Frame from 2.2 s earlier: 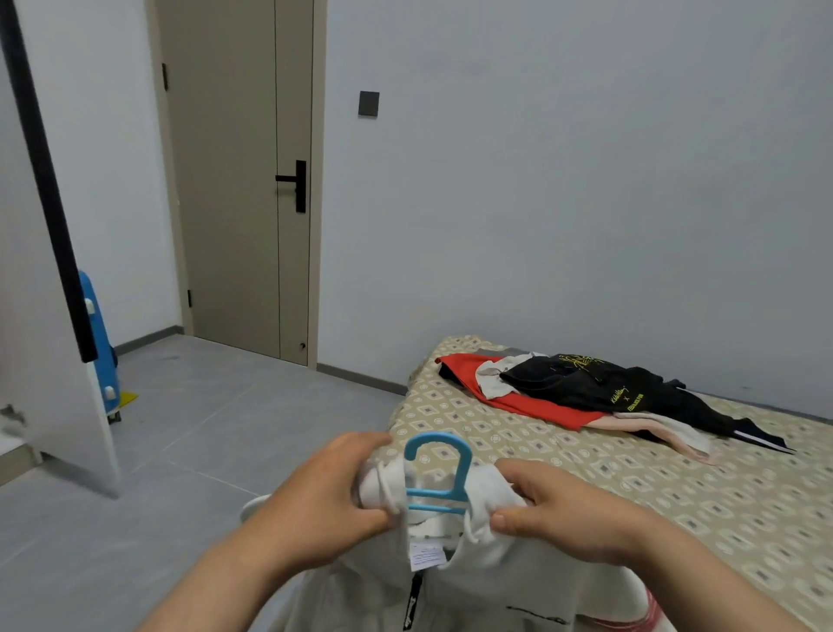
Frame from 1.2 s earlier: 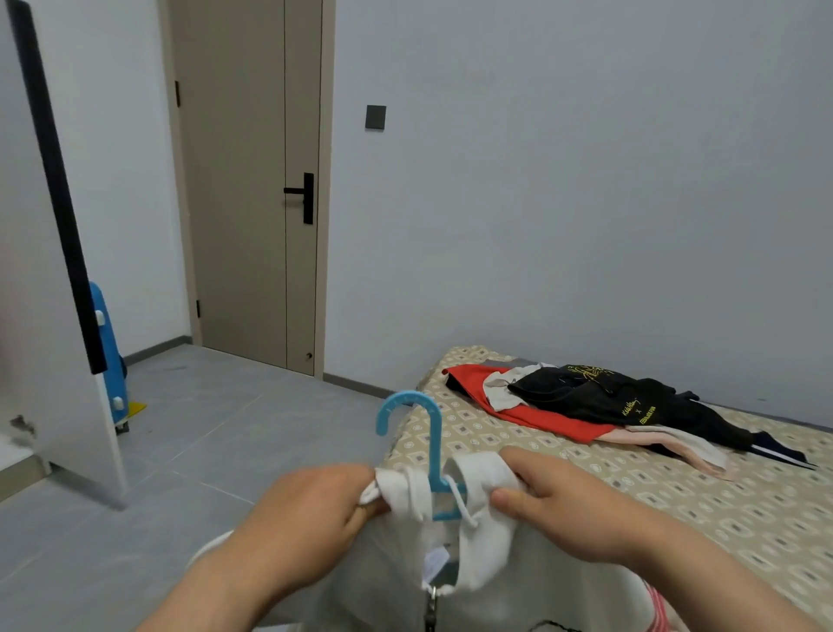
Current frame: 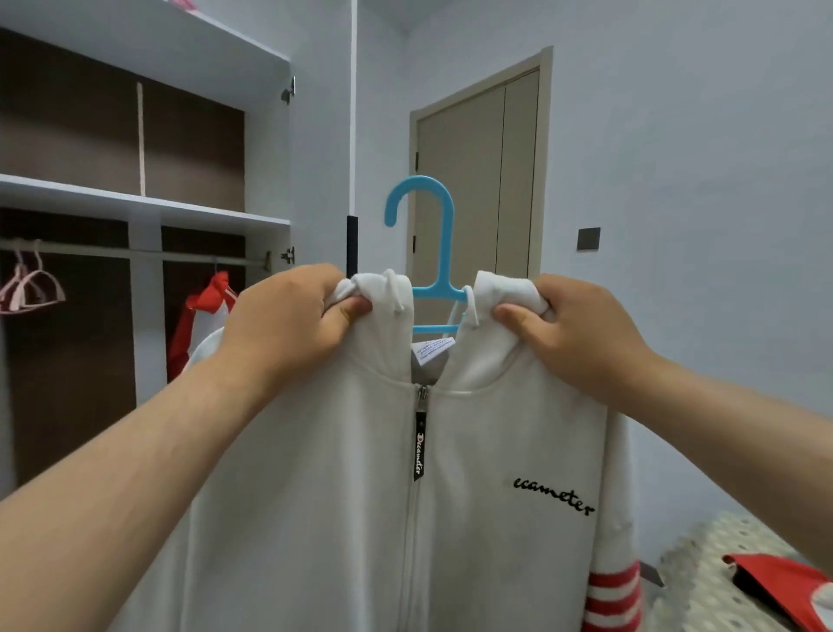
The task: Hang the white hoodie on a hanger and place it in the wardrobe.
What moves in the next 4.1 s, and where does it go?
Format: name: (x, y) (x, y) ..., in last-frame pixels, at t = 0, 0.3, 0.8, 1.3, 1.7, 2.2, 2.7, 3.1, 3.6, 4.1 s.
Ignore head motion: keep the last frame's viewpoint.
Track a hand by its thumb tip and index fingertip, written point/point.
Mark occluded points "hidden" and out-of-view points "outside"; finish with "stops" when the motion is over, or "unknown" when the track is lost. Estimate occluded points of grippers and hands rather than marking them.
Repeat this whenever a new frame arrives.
white zip hoodie on a blue hanger: (404, 495) (385, 523) (387, 464) (314, 338) (270, 297) (230, 323) (223, 327) (211, 325) (213, 333) (224, 334)
red and white jacket on a hanger: (202, 326) (202, 326) (202, 326) (202, 326) (202, 326) (202, 326) (202, 326) (202, 326) (219, 314) (246, 311)
left hand: (365, 290)/(334, 308) (361, 378)/(340, 385) (358, 372)/(344, 386) (290, 264)/(282, 277) (235, 225)/(230, 228) (203, 251)/(195, 255) (202, 267)/(194, 264) (188, 265)/(193, 260) (218, 260)/(215, 260) (246, 261)/(245, 263)
right hand: (500, 302)/(539, 322) (450, 387)/(477, 398) (413, 372)/(433, 382) (349, 264)/(371, 271) (296, 211)/(322, 229) (260, 250)/(279, 258) (253, 271)/(266, 273) (238, 277)/(249, 280) (236, 287)/(248, 291) (247, 291)/(260, 294)

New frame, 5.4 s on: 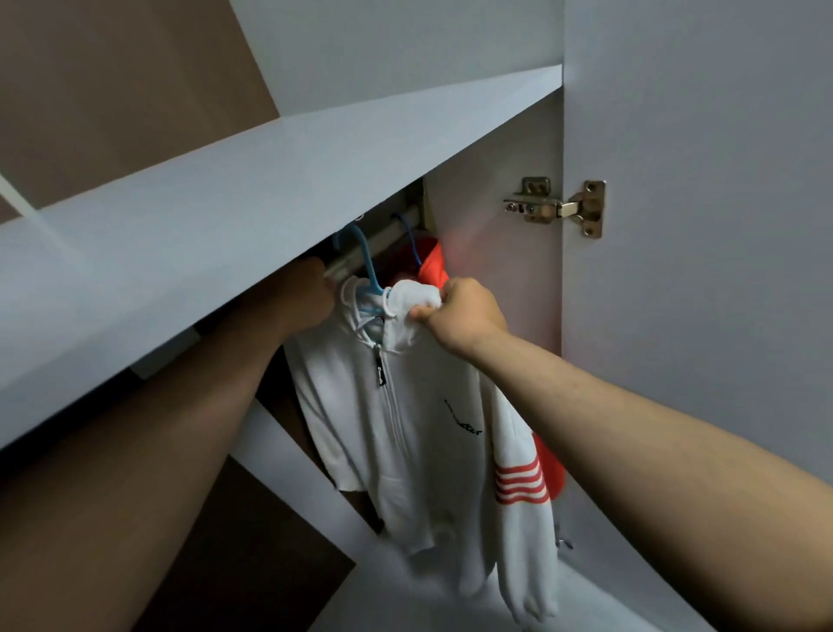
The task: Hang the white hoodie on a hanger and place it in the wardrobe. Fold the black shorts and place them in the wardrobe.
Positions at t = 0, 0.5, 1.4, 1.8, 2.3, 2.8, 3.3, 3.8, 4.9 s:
left hand: (328, 282)/(314, 284) (327, 274)/(313, 277) (464, 464)/(466, 424) (663, 540)/(644, 476) unknown
right hand: (413, 310)/(444, 315) (434, 339)/(447, 346) (612, 491)/(596, 422) outside unknown

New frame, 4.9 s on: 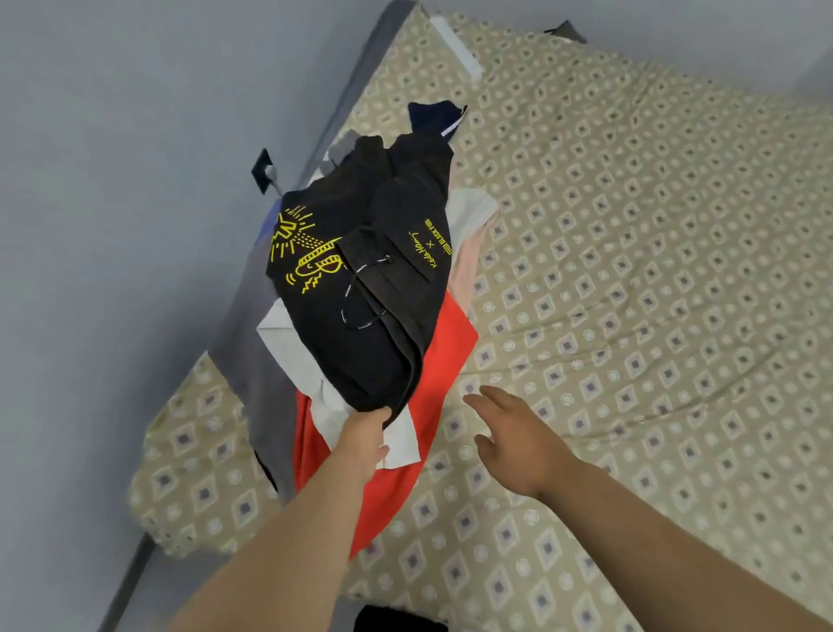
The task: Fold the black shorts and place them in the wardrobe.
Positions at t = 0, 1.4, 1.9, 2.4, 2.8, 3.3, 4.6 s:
black shorts with yellow print: (364, 267) (478, 318) (807, 363) outside outside outside outside
right hand: (479, 433)/(467, 391) (789, 611)/(776, 616) outside outside outside outside outside

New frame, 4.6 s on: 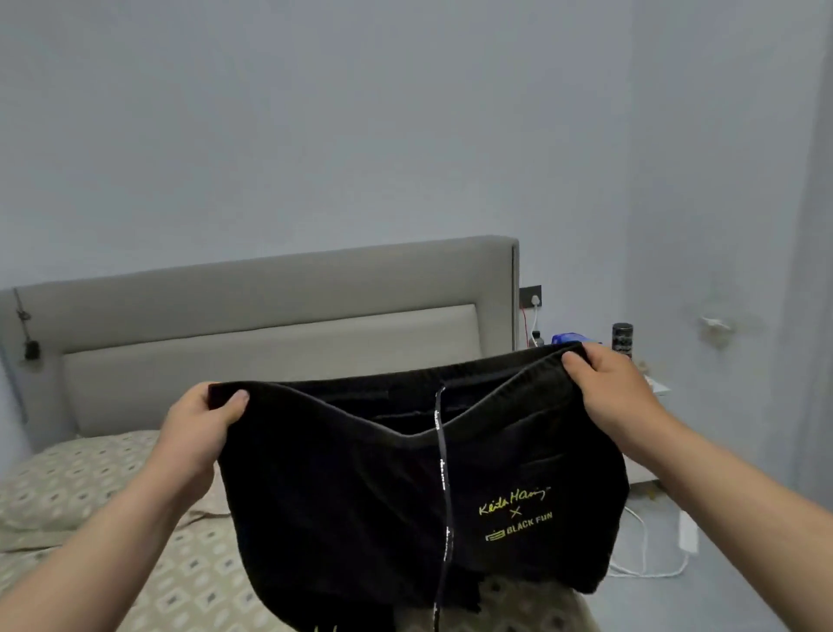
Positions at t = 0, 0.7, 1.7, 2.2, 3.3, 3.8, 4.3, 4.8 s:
black shorts with yellow print: (416, 495) (412, 502) (481, 536) (564, 571) (450, 559) (437, 528) (443, 475) (485, 461)
left hand: (245, 394)/(250, 395) (236, 375)/(244, 378) (335, 441)/(344, 427) (471, 578)/(476, 504) (388, 407)/(404, 376) (382, 351)/(385, 336) (368, 305)/(376, 283) (352, 292)/(363, 276)
right hand: (565, 353)/(551, 369) (539, 363)/(547, 378) (565, 386)/(555, 398) (535, 381)/(528, 395) (501, 454)/(471, 451) (422, 620)/(468, 438) (443, 527)/(477, 446) (557, 408)/(536, 394)

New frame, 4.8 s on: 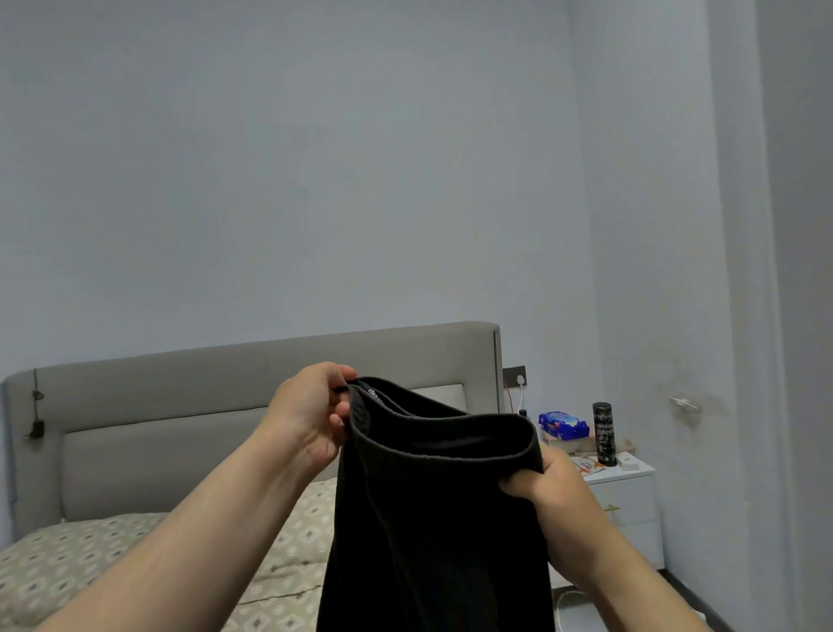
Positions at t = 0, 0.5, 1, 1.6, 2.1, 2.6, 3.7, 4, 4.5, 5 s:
black shorts with yellow print: (436, 521) (484, 545) (471, 544) (440, 551) (415, 580) (404, 589) outside outside outside outside
left hand: (343, 389)/(351, 378) (405, 528)/(415, 450) (386, 477)/(358, 477) (369, 444)/(370, 434) (379, 450)/(363, 413) outside outside outside outside outside
right hand: (492, 479)/(473, 467) (520, 468)/(503, 447) (511, 460)/(487, 434) (485, 429)/(475, 427) (415, 503)/(429, 479) (363, 450)/(380, 460) outside outside outside outside

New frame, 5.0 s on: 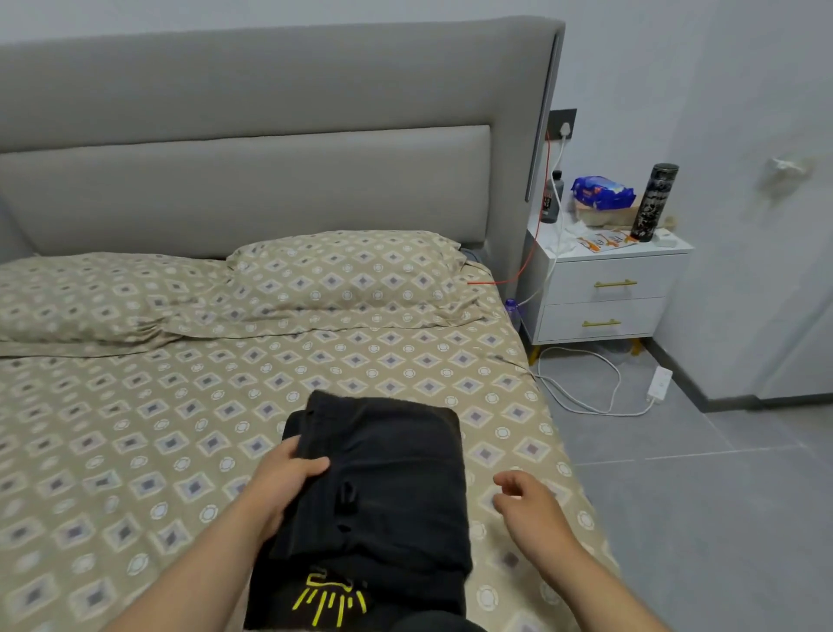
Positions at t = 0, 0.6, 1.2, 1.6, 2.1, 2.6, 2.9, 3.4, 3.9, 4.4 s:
black shorts with yellow print: (371, 508) (389, 510) (479, 518) (484, 516) (518, 497) (638, 523) (684, 538) (707, 530) (766, 411) outside
left hand: (326, 469)/(330, 449) (329, 517)/(334, 515) (402, 483)/(407, 500) (425, 458)/(417, 468) (450, 436)/(452, 430) (540, 447)/(556, 418) (586, 460)/(573, 382) (630, 442)/(608, 413) (694, 353)/(682, 341) outside
right hand: (499, 497)/(490, 479) (454, 503)/(457, 489) (544, 472)/(550, 477) (516, 436)/(521, 440) (579, 416)/(575, 398) (789, 432)/(802, 392) outside outside outside outside

